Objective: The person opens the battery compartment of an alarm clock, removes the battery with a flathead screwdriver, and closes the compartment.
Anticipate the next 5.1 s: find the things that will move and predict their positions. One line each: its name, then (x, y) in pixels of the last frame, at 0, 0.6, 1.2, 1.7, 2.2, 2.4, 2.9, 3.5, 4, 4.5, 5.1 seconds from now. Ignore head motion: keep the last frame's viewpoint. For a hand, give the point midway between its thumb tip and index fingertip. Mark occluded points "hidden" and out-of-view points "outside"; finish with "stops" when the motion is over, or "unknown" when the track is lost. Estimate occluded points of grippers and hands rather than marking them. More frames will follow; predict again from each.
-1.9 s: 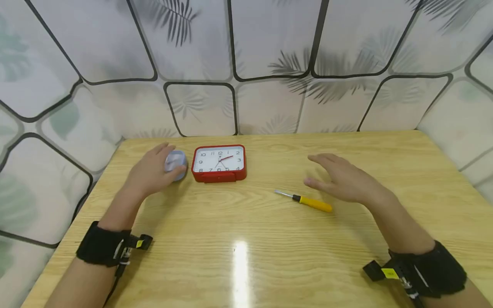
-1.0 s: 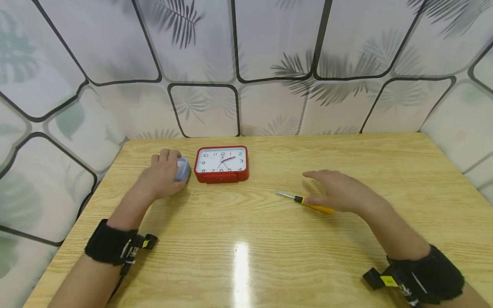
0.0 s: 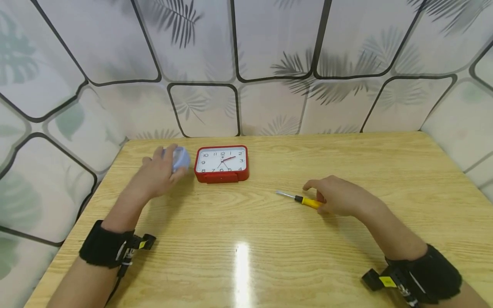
light blue alarm clock: (179, 160) (185, 153) (205, 164) (241, 200) (260, 216) (263, 218) (268, 223) (263, 228) (262, 231) (262, 236) (261, 239)
light blue battery cover: hidden hidden (202, 180) (238, 212) (258, 225) (261, 227) (269, 236) (264, 240) (264, 243) (263, 247) (260, 248)
left hand: (181, 155) (184, 147) (203, 152) (239, 181) (252, 199) (252, 203) (255, 203) (261, 221) (260, 231) (258, 237) (256, 243)
right hand: (309, 202) (309, 201) (299, 189) (281, 205) (268, 216) (266, 219) (272, 229) (270, 239) (270, 245) (268, 249) (263, 256)

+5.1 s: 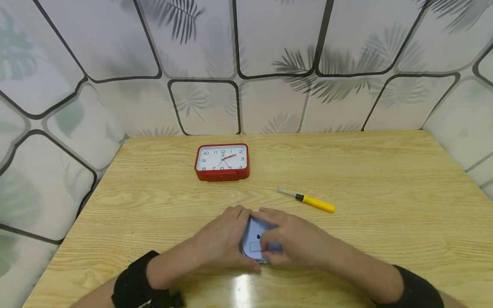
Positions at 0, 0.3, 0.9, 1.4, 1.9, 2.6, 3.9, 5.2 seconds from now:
light blue alarm clock: (262, 238) (262, 237) (263, 236) (253, 225) (246, 213) (245, 211) (250, 212) (256, 219)
yellow-handled screwdriver: (309, 200) (309, 200) (309, 200) (309, 200) (309, 200) (303, 200) (294, 183) (284, 203)
light blue battery cover: (262, 246) (262, 244) (276, 225) (292, 201) (296, 211) (300, 219) stops
green and gold battery: hidden (260, 248) (264, 243) (253, 232) (246, 220) (245, 216) (250, 218) (257, 226)
left hand: (257, 241) (257, 240) (256, 238) (246, 227) (239, 216) (238, 210) (243, 210) (249, 216)
right hand: (264, 254) (263, 249) (281, 223) (296, 205) (302, 214) (303, 211) (297, 177) (281, 194)

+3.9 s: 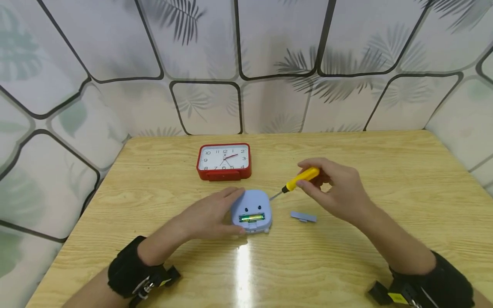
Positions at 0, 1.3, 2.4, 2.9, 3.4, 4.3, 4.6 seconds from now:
light blue alarm clock: (252, 211) (258, 219) stops
yellow-handled screwdriver: (296, 182) (285, 202) (297, 205) (299, 207) (301, 212) (292, 204) (287, 205)
green and gold battery: (252, 217) (259, 225) stops
right hand: (298, 177) (283, 193) (294, 204) (296, 208) (301, 214) (286, 199) (280, 198)

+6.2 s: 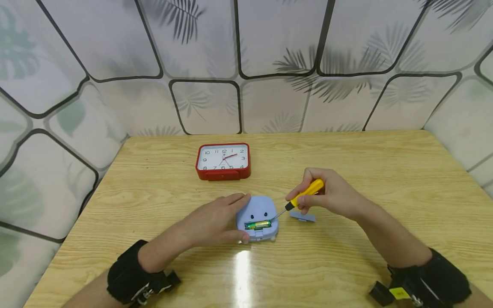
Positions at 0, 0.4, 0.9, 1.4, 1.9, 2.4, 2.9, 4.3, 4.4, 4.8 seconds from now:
yellow-handled screwdriver: (298, 200) (298, 201) (298, 200) (300, 204) (300, 212) (299, 209) (297, 209) (302, 210) (302, 210) (298, 208)
right hand: (300, 198) (299, 199) (299, 198) (300, 205) (295, 214) (292, 211) (291, 211) (296, 211) (296, 211) (292, 210)

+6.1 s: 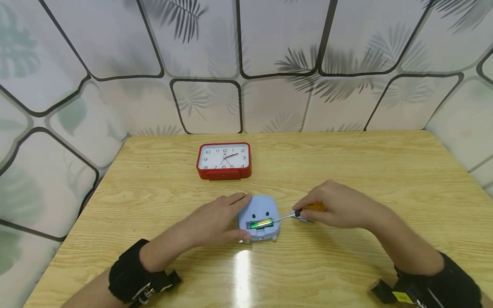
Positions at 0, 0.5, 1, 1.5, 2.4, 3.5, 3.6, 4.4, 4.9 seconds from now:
yellow-handled screwdriver: (303, 211) (312, 191) (317, 184) (318, 188) (322, 193) stops
green and gold battery: (262, 223) (261, 224) (262, 224) (262, 224) (262, 224) (265, 228) (265, 229) (272, 226) (293, 200)
right hand: (297, 213) (310, 194) (315, 188) (316, 191) (315, 191) (274, 230) (274, 230) (279, 225) (300, 201)

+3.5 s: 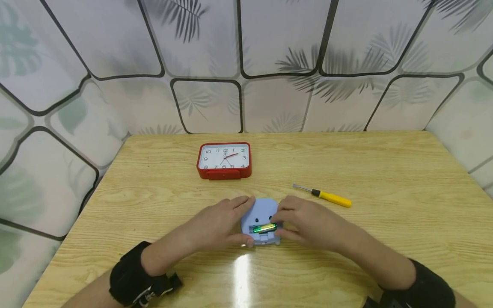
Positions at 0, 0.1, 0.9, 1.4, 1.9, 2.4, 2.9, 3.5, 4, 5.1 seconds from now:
light blue alarm clock: (261, 222) (261, 222) (260, 220) (255, 214) (255, 214) (255, 214) hidden hidden (255, 214) (261, 222)
light blue battery cover: (303, 217) (303, 217) (303, 217) (303, 217) (303, 217) (303, 217) (303, 217) (303, 217) (299, 215) (285, 225)
green and gold battery: (265, 228) (265, 228) (273, 226) (294, 200) (309, 197) (307, 200) (307, 200) (308, 198) (308, 198) hidden
right hand: (274, 230) (274, 230) (280, 225) (301, 201) (312, 196) (310, 198) (308, 199) (306, 204) (305, 223) (295, 228)

